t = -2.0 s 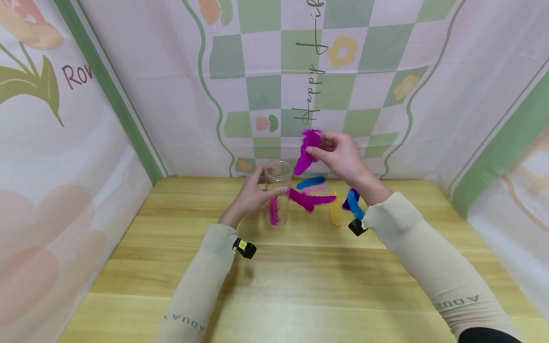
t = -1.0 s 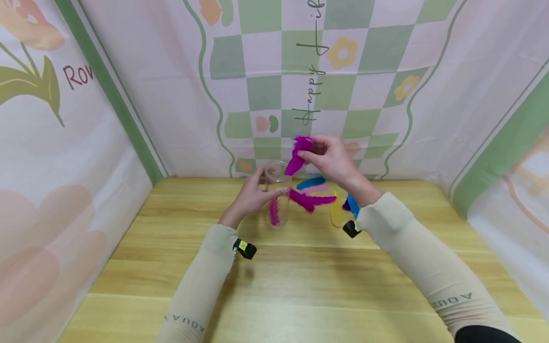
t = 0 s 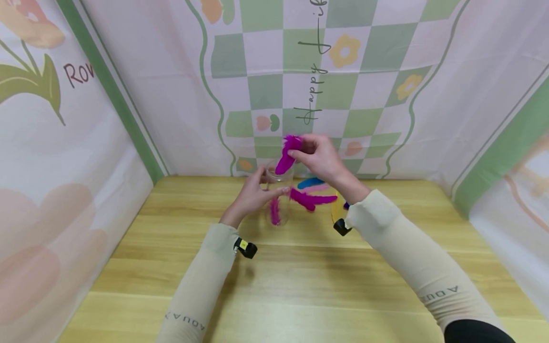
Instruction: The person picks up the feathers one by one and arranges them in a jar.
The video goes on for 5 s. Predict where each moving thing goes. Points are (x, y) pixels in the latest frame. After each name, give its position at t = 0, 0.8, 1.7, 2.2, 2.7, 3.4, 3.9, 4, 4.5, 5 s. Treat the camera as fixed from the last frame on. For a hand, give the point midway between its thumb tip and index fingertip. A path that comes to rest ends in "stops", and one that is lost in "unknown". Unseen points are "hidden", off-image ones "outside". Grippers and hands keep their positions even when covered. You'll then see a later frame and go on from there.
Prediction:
magenta feather: (288, 154) (286, 167) (286, 169) (282, 170) (282, 176) (280, 209) stops
right hand: (299, 150) (297, 163) (296, 162) (296, 163) (293, 168) (302, 168) (309, 171) (311, 171) (319, 172) (326, 174)

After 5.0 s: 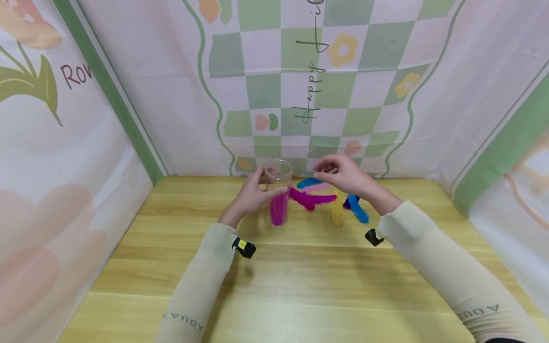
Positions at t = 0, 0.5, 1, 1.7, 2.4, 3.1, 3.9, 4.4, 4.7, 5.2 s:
right hand: (325, 173) (333, 175) (341, 177) (352, 183) (363, 189) (365, 196) stops

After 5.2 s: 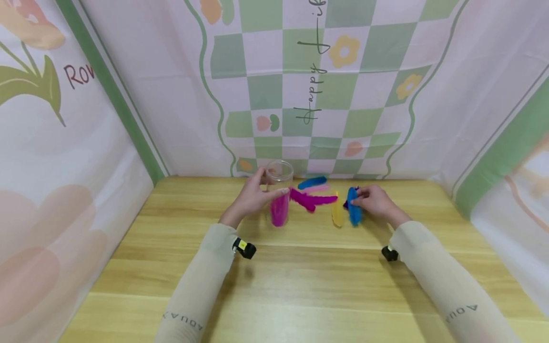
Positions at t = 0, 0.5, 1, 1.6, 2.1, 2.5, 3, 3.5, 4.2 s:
blue feather: (353, 207) (351, 205) (344, 203) (339, 201) (334, 199) (333, 196) (331, 193) (331, 191) (329, 183)
right hand: (364, 198) (362, 196) (355, 194) (350, 192) (346, 190) (345, 189) (342, 185) (342, 182) (342, 176)

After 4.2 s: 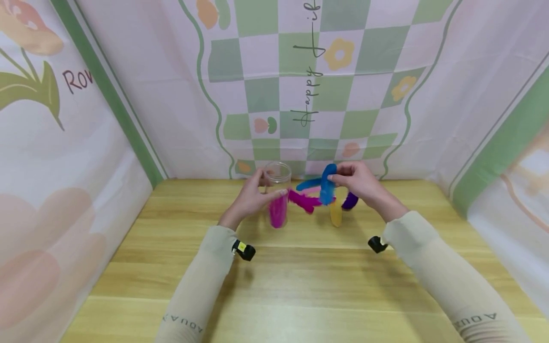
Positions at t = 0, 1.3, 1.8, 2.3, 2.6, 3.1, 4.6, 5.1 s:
blue feather: (327, 185) (321, 170) (318, 166) (314, 163) (312, 159) (307, 155) (292, 158) (288, 167)
right hand: (340, 177) (335, 164) (332, 159) (328, 155) (326, 153) (323, 148) (309, 152) (305, 162)

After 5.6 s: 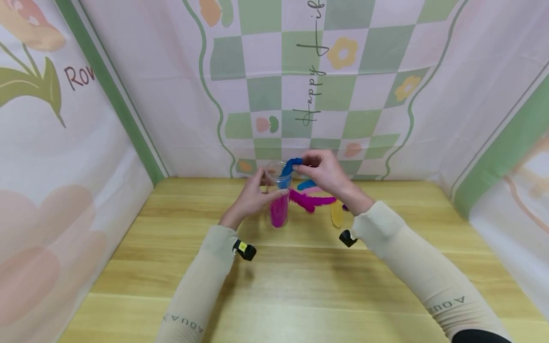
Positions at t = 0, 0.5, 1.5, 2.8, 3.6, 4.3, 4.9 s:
blue feather: (287, 171) (284, 171) (282, 180) (280, 210) stops
right hand: (305, 167) (301, 167) (296, 172) (307, 173) (320, 175) (331, 178) (339, 181)

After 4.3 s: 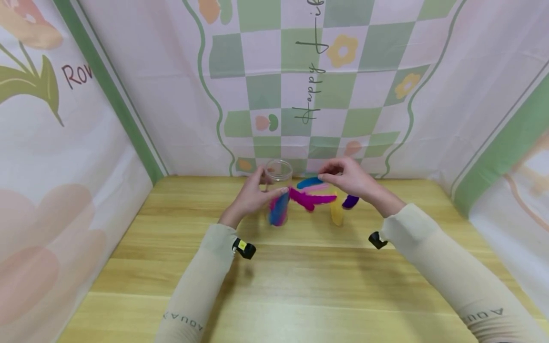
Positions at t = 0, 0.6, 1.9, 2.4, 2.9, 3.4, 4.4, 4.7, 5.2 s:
dark purple feather: (351, 200) (351, 200) (351, 200) (354, 197) (353, 197) (354, 197) (357, 198) (361, 197) (360, 194)
right hand: (330, 176) (339, 179) (366, 182) (370, 190) (367, 193) (366, 194) (365, 195) (368, 194) (370, 191)

